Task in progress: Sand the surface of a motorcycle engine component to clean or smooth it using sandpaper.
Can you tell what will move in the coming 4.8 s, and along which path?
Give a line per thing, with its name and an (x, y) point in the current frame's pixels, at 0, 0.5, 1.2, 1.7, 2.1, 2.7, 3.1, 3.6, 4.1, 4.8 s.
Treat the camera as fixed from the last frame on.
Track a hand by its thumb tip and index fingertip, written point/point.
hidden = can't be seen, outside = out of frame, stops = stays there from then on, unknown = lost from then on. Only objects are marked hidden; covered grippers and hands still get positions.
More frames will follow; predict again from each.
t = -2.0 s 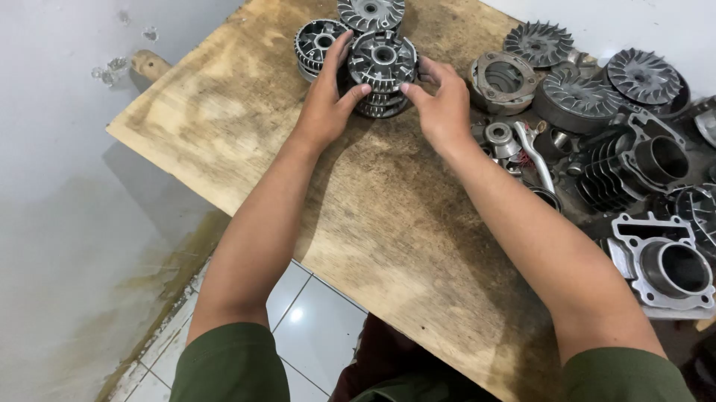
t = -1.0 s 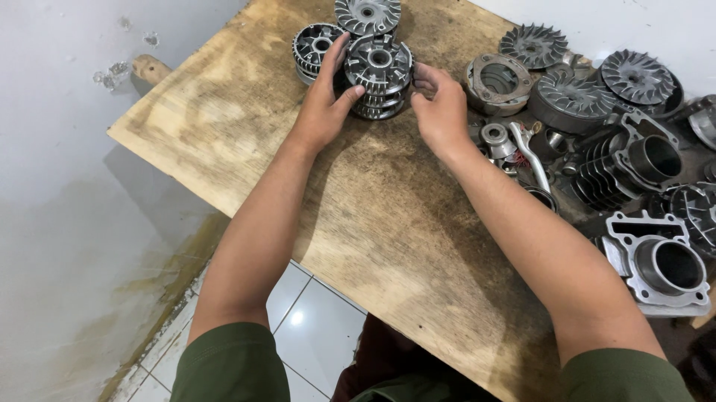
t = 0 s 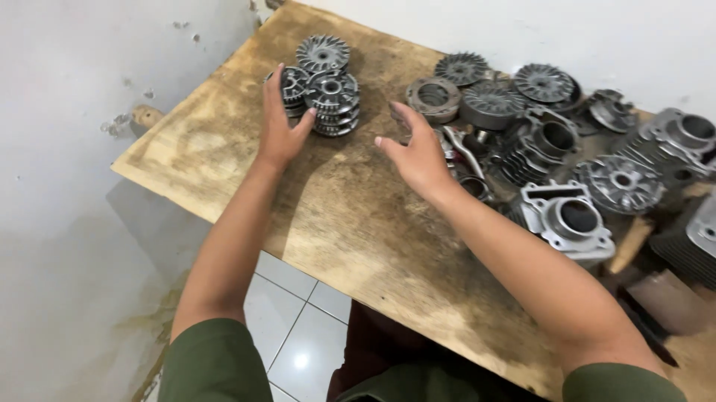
grey ribbed metal variator pulley: (621, 182) (621, 182) (621, 182) (621, 182) (621, 182) (621, 182) (621, 182) (594, 154) (625, 136) (588, 175)
left hand: (312, 111)/(282, 66) (475, 288)/(469, 221) (529, 319)/(543, 279) (535, 318)/(545, 278) (535, 317)/(540, 276) (530, 313)/(537, 279) (582, 184)/(604, 116) (559, 188)/(594, 118) (573, 167)/(633, 86) (582, 220)/(562, 121)
right hand: (381, 144)/(394, 104) (550, 302)/(565, 250) (644, 331)/(656, 312) (626, 326)/(635, 300) (629, 325)/(635, 298) (624, 323)/(626, 292) (634, 205)/(663, 136) (592, 193)/(623, 137) (632, 183)/(653, 111) (590, 252)/(624, 156)

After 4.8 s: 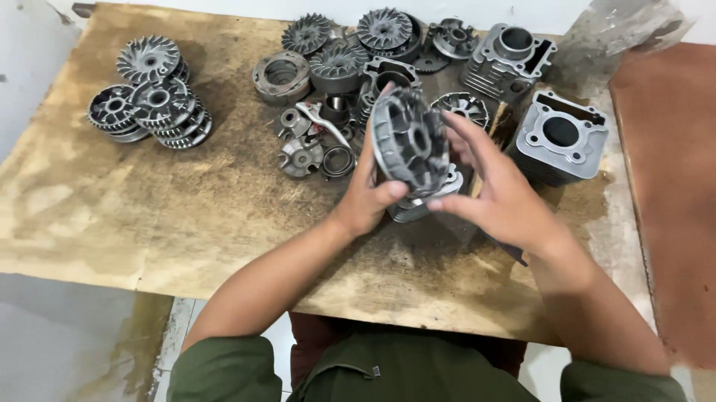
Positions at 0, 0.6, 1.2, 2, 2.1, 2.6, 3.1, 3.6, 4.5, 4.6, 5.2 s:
grey ribbed metal variator pulley: (411, 142) (385, 167) (396, 179) (411, 204) (407, 206) (406, 191) (405, 179) (411, 189) (411, 185) (407, 182) (409, 178)
curled sandpaper sheet, black with brown backing: (509, 248) (511, 213) (572, 155) (493, 103) (476, 119) (472, 119) (482, 114) (489, 130) (488, 137) (487, 132) (489, 127)
left hand: (409, 188)/(386, 92) (327, 146)/(386, 122) (325, 145)/(381, 123) (306, 205)/(349, 183) (308, 216)/(351, 193) (367, 153)/(416, 129) (380, 169)/(427, 137) (393, 172)/(428, 141) (396, 173)/(426, 138) (397, 175)/(428, 141) (395, 169)/(432, 137)
right hand: (435, 212)/(442, 114) (498, 260)/(490, 242) (659, 135)/(615, 131) (424, 169)/(420, 164) (408, 173)/(400, 178) (410, 183)/(402, 175) (407, 194)/(401, 193) (412, 184)/(412, 183) (412, 192)/(408, 189) (411, 199)/(407, 195) (408, 205)/(401, 202)

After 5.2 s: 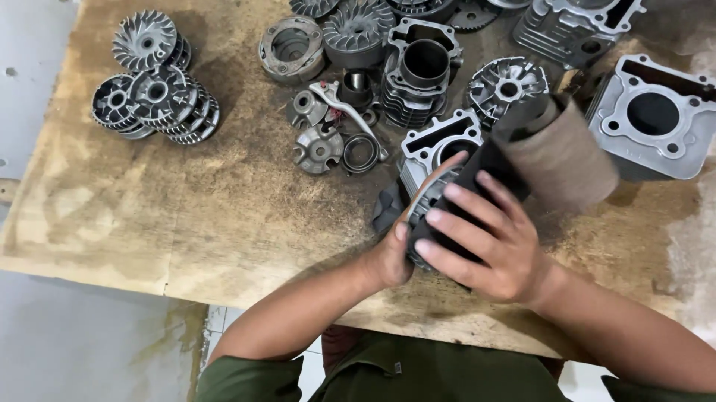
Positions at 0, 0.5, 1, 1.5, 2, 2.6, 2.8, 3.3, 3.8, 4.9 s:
grey ribbed metal variator pulley: (428, 212) (429, 216) (426, 216) (421, 205) (427, 217) (426, 220) (418, 221) (427, 224) (427, 229) (424, 236)
curled sandpaper sheet, black with brown backing: (537, 162) (547, 154) (531, 171) (522, 159) (539, 151) (557, 150) (527, 162) (593, 145) (535, 173) (545, 189)
left hand: (405, 229)/(458, 160) (409, 227)/(457, 156) (398, 224)/(452, 173) (403, 220)/(452, 160) (395, 221)/(447, 161) (392, 219)/(443, 171) (387, 223)/(436, 177) (395, 224)/(437, 198) (405, 235)/(444, 201) (400, 252)/(447, 174)
right hand: (429, 241)/(419, 243) (438, 212)/(432, 217) (429, 222)/(420, 227) (422, 225)/(411, 232) (439, 212)/(427, 204) (460, 196)/(444, 192) (434, 229)/(418, 219) (479, 197)/(461, 185) (446, 236)/(419, 217) (436, 234)/(414, 210)

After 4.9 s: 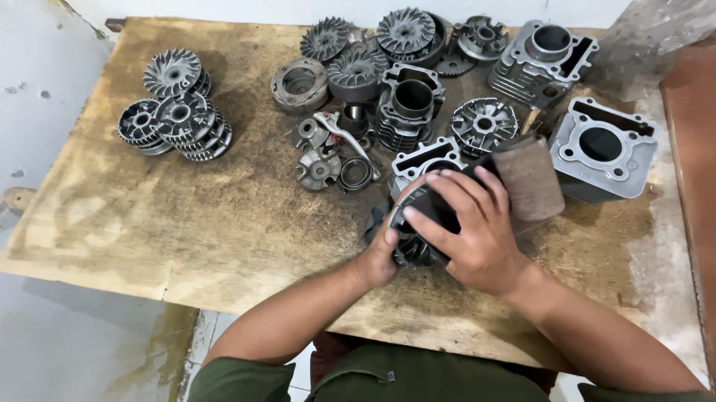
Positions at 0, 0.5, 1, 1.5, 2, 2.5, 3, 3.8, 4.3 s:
grey ribbed metal variator pulley: (416, 226) (415, 218) (416, 214) (414, 213) (414, 209) (414, 208) (393, 183) (406, 199) (408, 202)
curled sandpaper sheet, black with brown backing: (516, 184) (537, 167) (542, 180) (536, 187) (560, 189) (553, 193) (580, 190) (557, 183) (536, 190)
left hand: (396, 236)/(436, 175) (388, 224)/(432, 179) (380, 211)/(426, 179) (375, 210)/(422, 185) (360, 200)/(413, 167) (373, 205)/(418, 171) (338, 162)/(389, 140) (347, 156)/(416, 158) (358, 154)/(424, 163)
right hand: (427, 226)/(408, 203) (449, 195)/(424, 174) (442, 198)/(426, 169) (439, 208)/(422, 175) (436, 202)/(442, 149) (430, 211)/(440, 157) (478, 187)/(472, 144) (492, 228)/(469, 220) (467, 246)/(448, 240)

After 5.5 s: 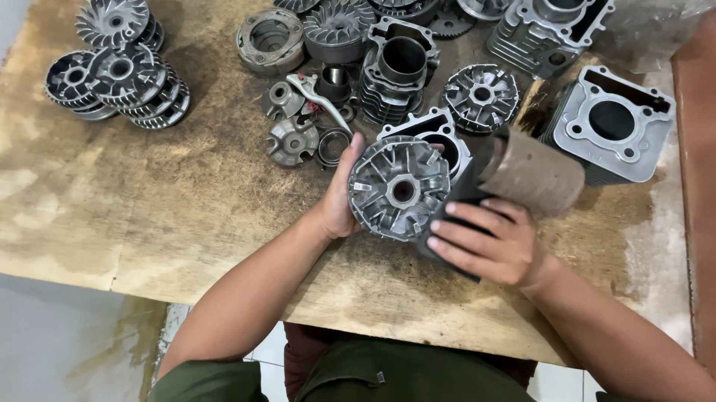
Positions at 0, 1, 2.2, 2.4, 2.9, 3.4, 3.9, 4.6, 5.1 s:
grey ribbed metal variator pulley: (399, 188) (406, 186) (414, 200) (415, 201) (415, 201) (414, 202) (413, 200) (399, 200) (398, 202)
curled sandpaper sheet, black with brown backing: (517, 182) (515, 175) (542, 158) (544, 157) (536, 162) (538, 165) (525, 174) (481, 169) (476, 180)
left hand: (354, 127)/(419, 141) (362, 125)/(425, 141) (396, 147)/(444, 156) (406, 161)/(448, 173) (409, 163)/(452, 177) (395, 166)/(441, 170) (412, 152)/(449, 170) (393, 147)/(427, 181) (401, 156)/(439, 182)
right hand: (453, 249)/(433, 243) (457, 245)/(434, 233) (468, 228)/(440, 206) (469, 226)/(441, 203) (466, 231)/(434, 208) (459, 230)/(432, 211) (449, 245)/(423, 238) (411, 242)/(392, 237) (411, 253)/(392, 246)

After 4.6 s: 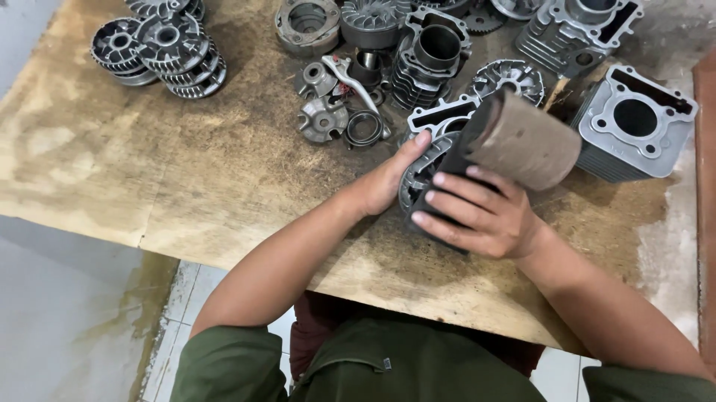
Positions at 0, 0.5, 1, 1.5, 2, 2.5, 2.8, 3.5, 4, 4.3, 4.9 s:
grey ribbed metal variator pulley: (425, 179) (424, 180) (433, 182) (438, 166) (443, 116) (458, 146) (459, 143) (461, 138) (461, 141) (459, 138) (463, 142)
curled sandpaper sheet, black with brown backing: (511, 148) (505, 159) (546, 143) (574, 133) (555, 142) (578, 137) (570, 135) (612, 124) (582, 136) (592, 137) (584, 145)
left hand: (425, 123)/(454, 162) (433, 132)/(465, 164) (433, 121)/(461, 163) (406, 109)/(460, 115) (394, 72)/(454, 69) (421, 144)/(463, 134) (428, 144)/(479, 106) (424, 160)/(478, 78) (428, 169)/(476, 82) (418, 166)/(470, 78) (427, 187)/(478, 77)
right hand: (436, 218)/(416, 213) (435, 228)/(416, 221) (460, 216)/(436, 205) (481, 191)/(460, 174) (464, 211)/(439, 197) (481, 197)/(448, 176) (474, 197)/(443, 176) (500, 174)/(477, 153) (499, 173)/(469, 134) (513, 161)/(484, 121) (497, 166)/(480, 128)

